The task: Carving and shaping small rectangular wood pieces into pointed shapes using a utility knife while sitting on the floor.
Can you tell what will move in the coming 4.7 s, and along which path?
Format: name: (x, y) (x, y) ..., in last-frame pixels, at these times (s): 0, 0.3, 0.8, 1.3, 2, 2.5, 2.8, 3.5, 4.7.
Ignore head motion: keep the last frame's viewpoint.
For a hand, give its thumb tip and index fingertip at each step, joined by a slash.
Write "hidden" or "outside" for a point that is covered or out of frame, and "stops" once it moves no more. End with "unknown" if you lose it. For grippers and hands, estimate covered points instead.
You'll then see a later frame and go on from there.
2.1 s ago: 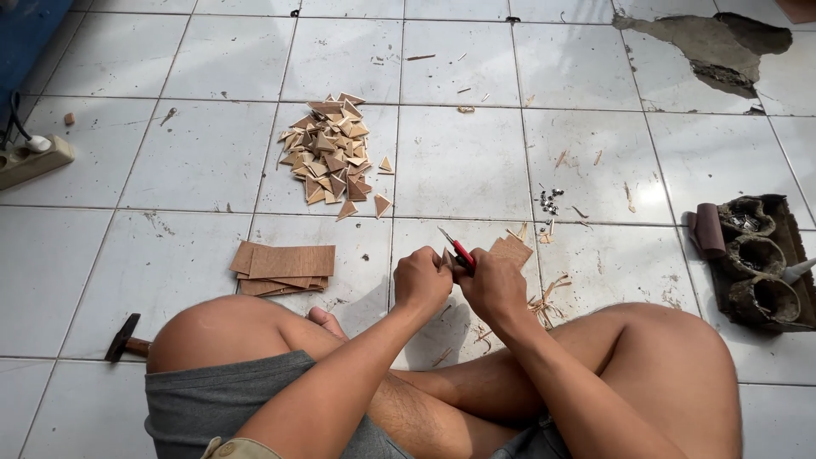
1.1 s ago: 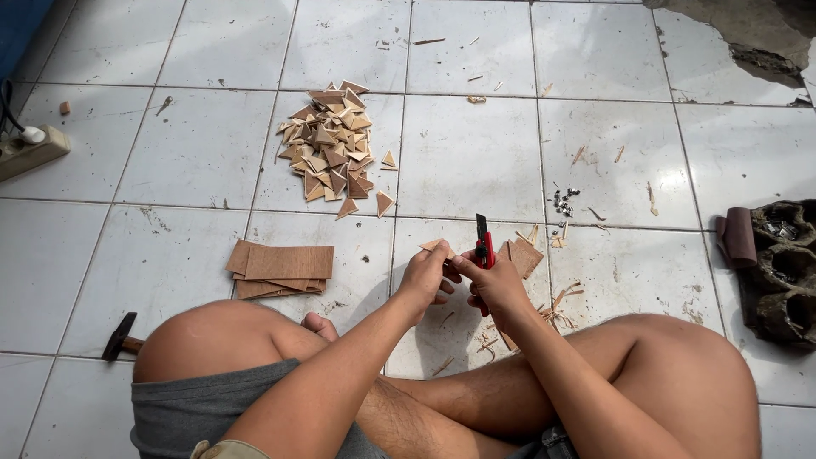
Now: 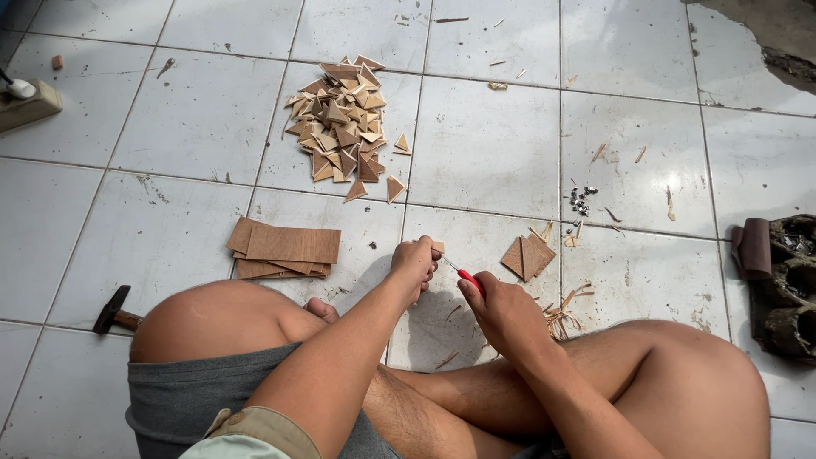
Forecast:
red utility knife: (468, 278) (467, 278) (458, 277) (454, 267) (505, 252) (489, 256) (472, 271) (468, 279) (459, 267)
small wooden triangle: (436, 249) (435, 249) (433, 250) (433, 251) (460, 258) (453, 245) (436, 248) stops
left hand: (429, 244)/(437, 256) (429, 244)/(437, 255) (426, 248)/(434, 261) (429, 251)/(437, 263) (462, 251)/(456, 263) (454, 250)/(449, 257) (433, 241)/(423, 256) stops
right hand: (464, 281)/(474, 293) (463, 279)/(473, 293) (455, 279)/(469, 297) (451, 268)/(464, 287) (483, 255)/(479, 273) (474, 261)/(472, 279) (473, 273)/(475, 285) (466, 283)/(476, 296) (456, 270)/(473, 284)

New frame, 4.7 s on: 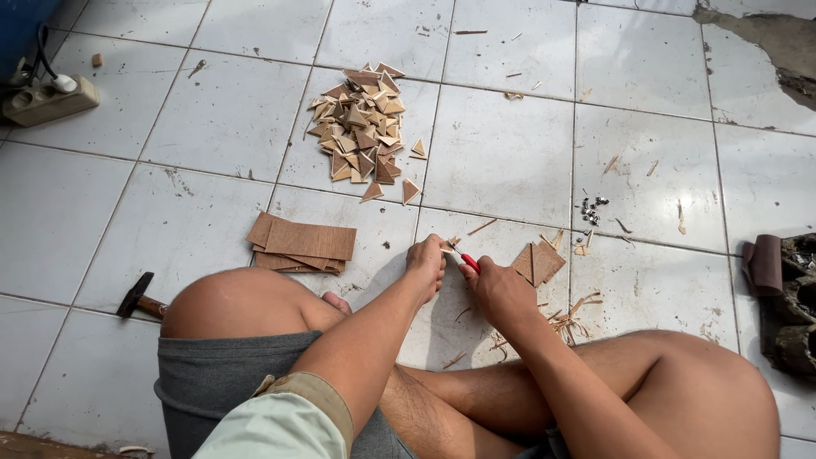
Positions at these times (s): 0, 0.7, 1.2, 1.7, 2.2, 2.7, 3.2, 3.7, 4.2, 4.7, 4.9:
red utility knife: (468, 261) (471, 253) (518, 222) (513, 218) (515, 220) (515, 224) (550, 227) (570, 251) (587, 263) (543, 252) (527, 255)
small wooden triangle: (447, 245) (447, 244) (473, 240) (477, 227) (468, 221) (466, 234) (377, 179) (387, 173) stops
small wooden triangle: (524, 263) (524, 263) hidden hidden hidden hidden (518, 261) (538, 261) (558, 269) (501, 258) (489, 258)
left hand: (441, 238)/(438, 253) (440, 235)/(434, 250) (473, 230)/(464, 241) (475, 214)/(467, 223) (462, 209)/(462, 215) (472, 226)/(464, 233) (372, 185)/(377, 192) (431, 202)/(431, 201) (482, 261)/(480, 270) (492, 237)/(493, 261) (487, 239)/(483, 257)
right hand: (466, 264)/(481, 279) (469, 256)/(480, 269) (492, 229)/(499, 241) (497, 213)/(499, 235) (498, 228)/(510, 242) (484, 233)/(492, 242) (526, 245)/(539, 235) (546, 264)/(566, 260) (567, 273)/(565, 271) (521, 275)/(519, 250) (498, 277)/(503, 259)

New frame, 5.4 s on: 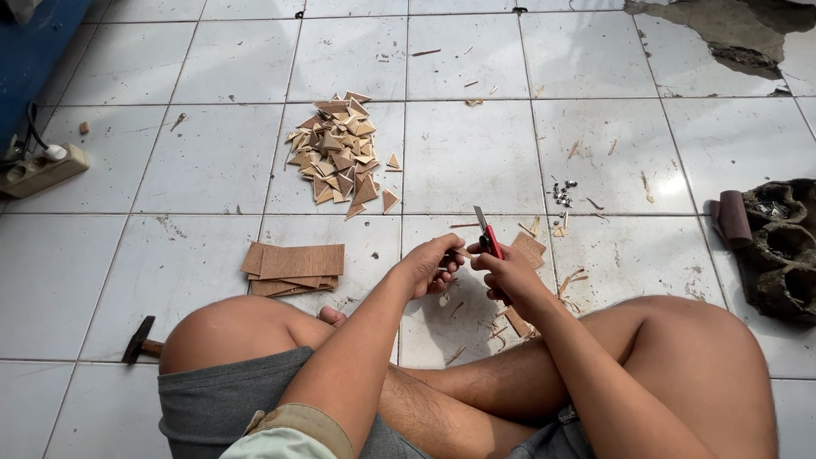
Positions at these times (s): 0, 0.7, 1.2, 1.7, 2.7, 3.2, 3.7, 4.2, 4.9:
red utility knife: (491, 241) (465, 260) (469, 266) (505, 240) (470, 269) (469, 280) (469, 279) (468, 280) (457, 268)
small wooden triangle: (458, 252) (439, 241) (443, 242) (462, 240) (437, 247) (434, 253) stops
left hand: (462, 244)/(459, 258) (442, 251)/(437, 252) (440, 251)/(439, 249) (466, 256)/(460, 249) (430, 246)/(433, 257) (428, 250)/(426, 258) stops
right hand: (472, 263)/(470, 251) (465, 265)/(468, 284) (470, 271)/(480, 290) (494, 235)/(484, 259) (472, 270)/(480, 292) (467, 283)/(480, 298) (465, 282)/(478, 297) (463, 283)/(477, 300) (455, 268)/(472, 294)

